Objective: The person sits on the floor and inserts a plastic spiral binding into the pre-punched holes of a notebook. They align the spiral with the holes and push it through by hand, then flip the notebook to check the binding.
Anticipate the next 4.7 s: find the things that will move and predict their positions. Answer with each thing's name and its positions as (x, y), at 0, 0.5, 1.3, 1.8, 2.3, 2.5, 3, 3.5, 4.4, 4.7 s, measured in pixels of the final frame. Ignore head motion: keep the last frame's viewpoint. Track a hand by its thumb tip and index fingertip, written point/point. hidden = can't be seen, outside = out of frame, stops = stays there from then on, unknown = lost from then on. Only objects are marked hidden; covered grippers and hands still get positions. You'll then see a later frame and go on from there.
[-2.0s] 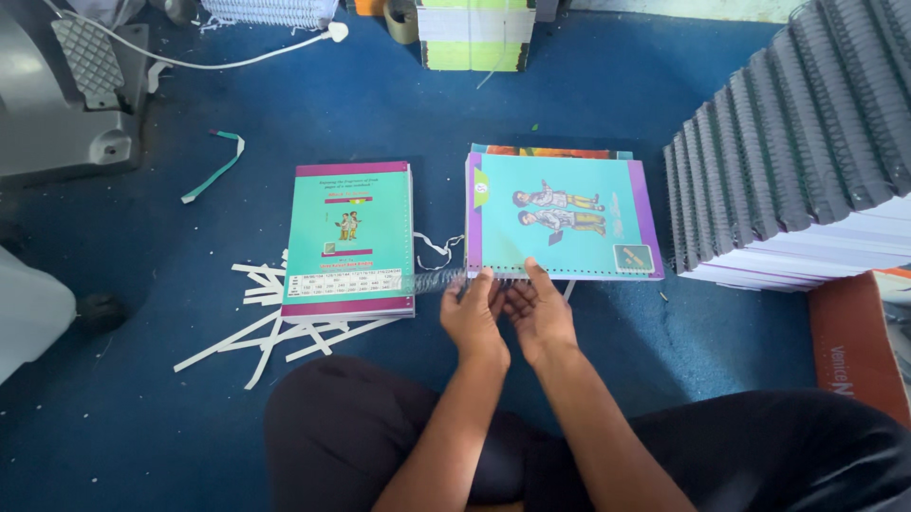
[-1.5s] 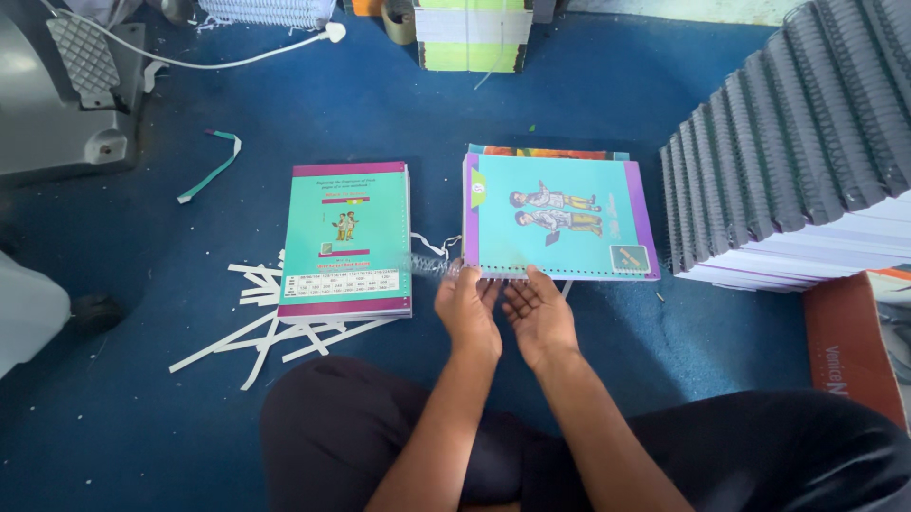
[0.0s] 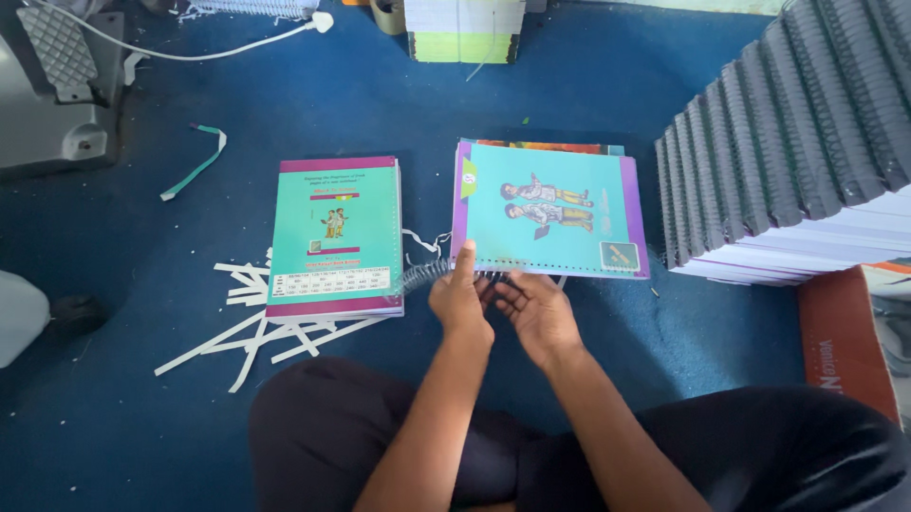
left hand: (468, 244)/(472, 264) (476, 261)/(472, 270) (466, 255)/(466, 274) (469, 257)/(470, 270) (471, 263)/(471, 261) (472, 265)/(471, 261) (462, 255)/(473, 258) (474, 251)/(473, 271) (459, 264)/(472, 265) (467, 258)/(474, 273)
right hand: (519, 273)/(514, 269) (526, 261)/(510, 267) (509, 278)/(508, 265) (529, 266)/(511, 270) (534, 265)/(515, 270) (538, 261)/(516, 276) (516, 273)/(519, 259) (511, 278)/(510, 262) (514, 274)/(512, 269) (526, 272)/(513, 274)

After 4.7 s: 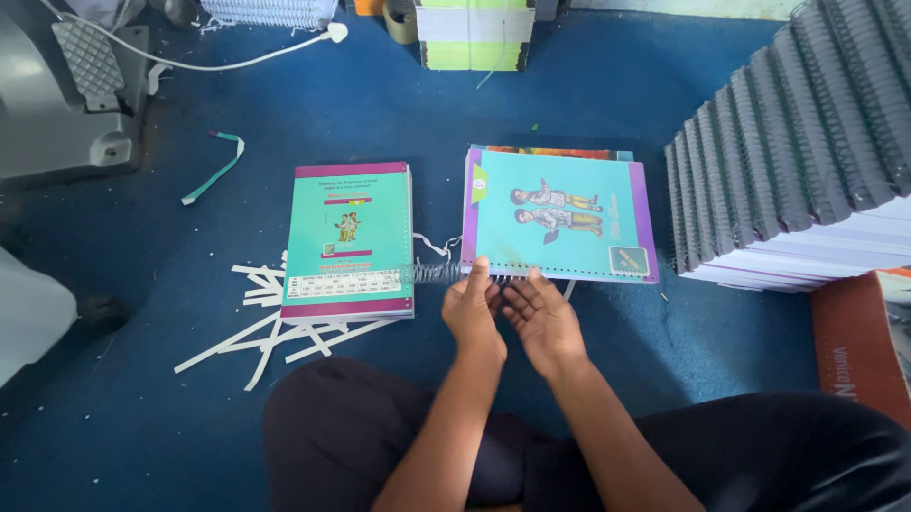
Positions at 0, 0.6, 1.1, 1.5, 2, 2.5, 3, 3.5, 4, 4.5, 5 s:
right hand: (537, 275)/(524, 277) (548, 272)/(531, 276) (549, 271)/(535, 278) (548, 267)/(533, 268) (542, 265)/(531, 267) (534, 267)/(535, 271) (533, 268)/(524, 278) (554, 276)/(535, 276) (545, 273)/(529, 282) (548, 269)/(538, 283) (538, 278)/(540, 263)

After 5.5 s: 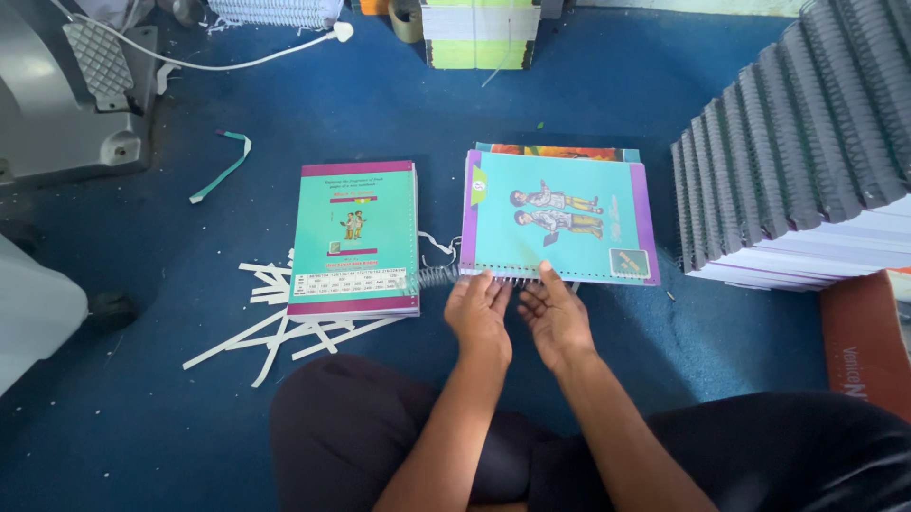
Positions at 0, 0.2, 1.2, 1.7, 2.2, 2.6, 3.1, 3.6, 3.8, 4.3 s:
right hand: (544, 266)/(538, 274) (528, 283)/(532, 265) (540, 272)/(527, 284) (557, 272)/(539, 283) (562, 263)/(545, 282) (539, 276)/(542, 266) (531, 281)/(535, 263) (543, 272)/(531, 272) (530, 278)/(535, 266) (541, 281)/(533, 279)

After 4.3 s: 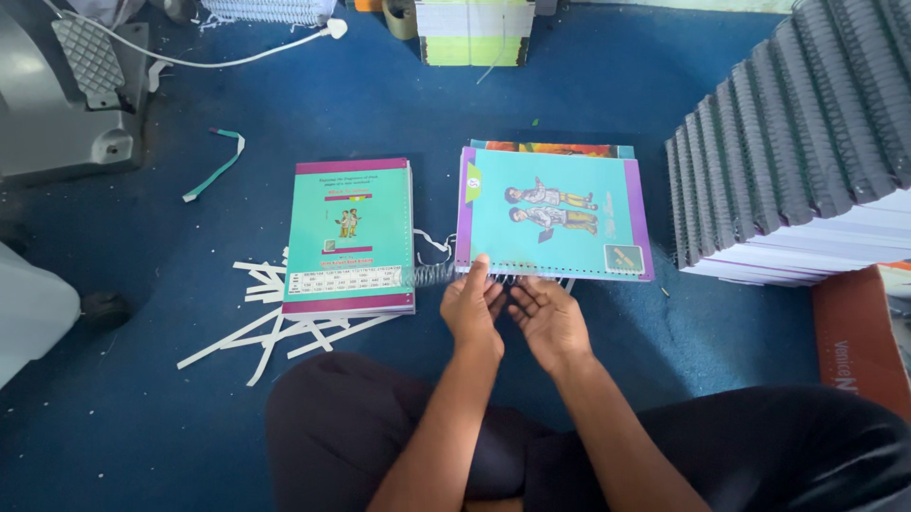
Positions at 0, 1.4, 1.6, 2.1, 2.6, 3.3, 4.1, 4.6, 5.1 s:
right hand: (539, 280)/(531, 278) (564, 284)/(561, 280) (564, 279)/(557, 282) (567, 270)/(550, 283) (567, 266)/(546, 282) (549, 267)/(542, 273) (546, 263)/(533, 277) (541, 273)/(537, 273) (550, 278)/(542, 277)

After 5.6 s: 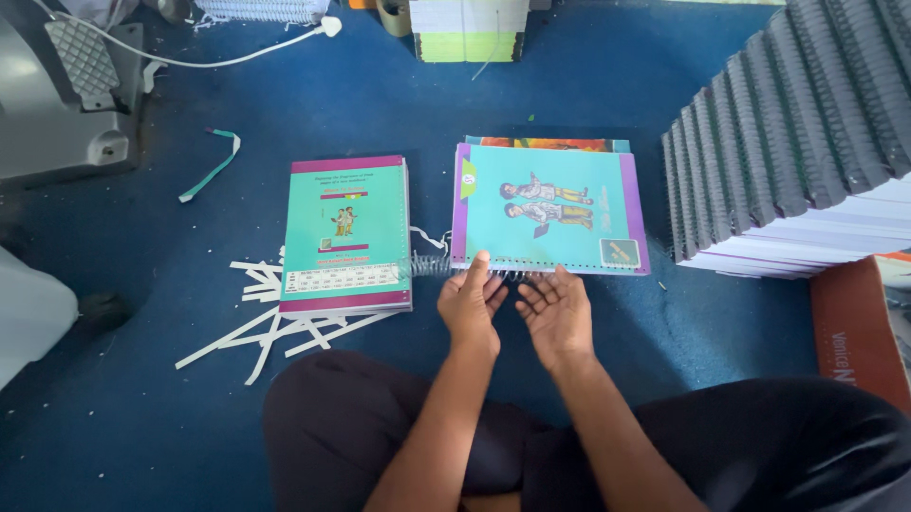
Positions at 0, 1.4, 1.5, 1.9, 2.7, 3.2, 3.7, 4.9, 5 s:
right hand: (563, 268)/(542, 272) (571, 259)/(553, 266) (568, 264)/(551, 267) (550, 266)/(542, 259) (542, 265)/(530, 263) (533, 264)/(534, 265) (531, 271)/(530, 265) (572, 266)/(551, 272) (574, 262)/(554, 278)

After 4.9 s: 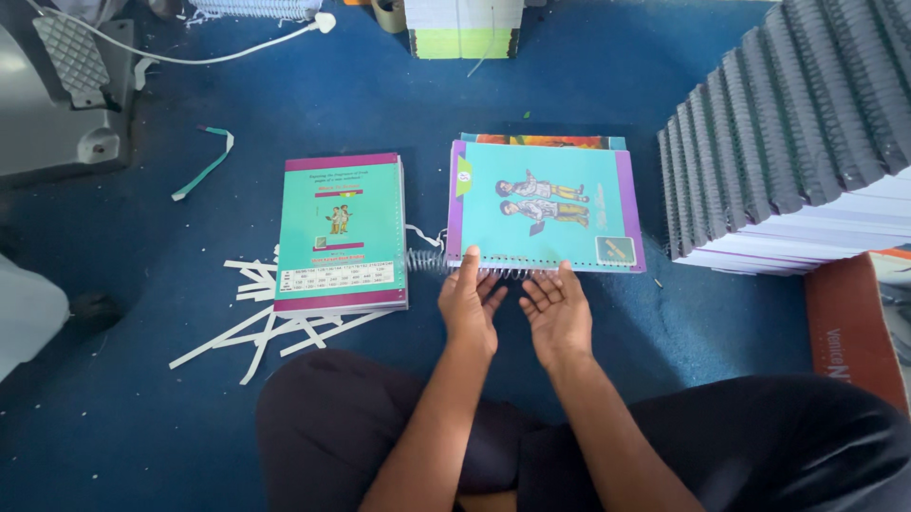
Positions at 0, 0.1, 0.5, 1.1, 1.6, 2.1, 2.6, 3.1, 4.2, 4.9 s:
right hand: (568, 265)/(547, 271) (571, 261)/(551, 277) (573, 260)/(552, 265) (543, 271)/(541, 259) (543, 267)/(537, 260) (542, 260)/(536, 268) (534, 267)/(530, 264) (546, 272)/(541, 265) (585, 258)/(561, 272) (582, 257)/(557, 266)

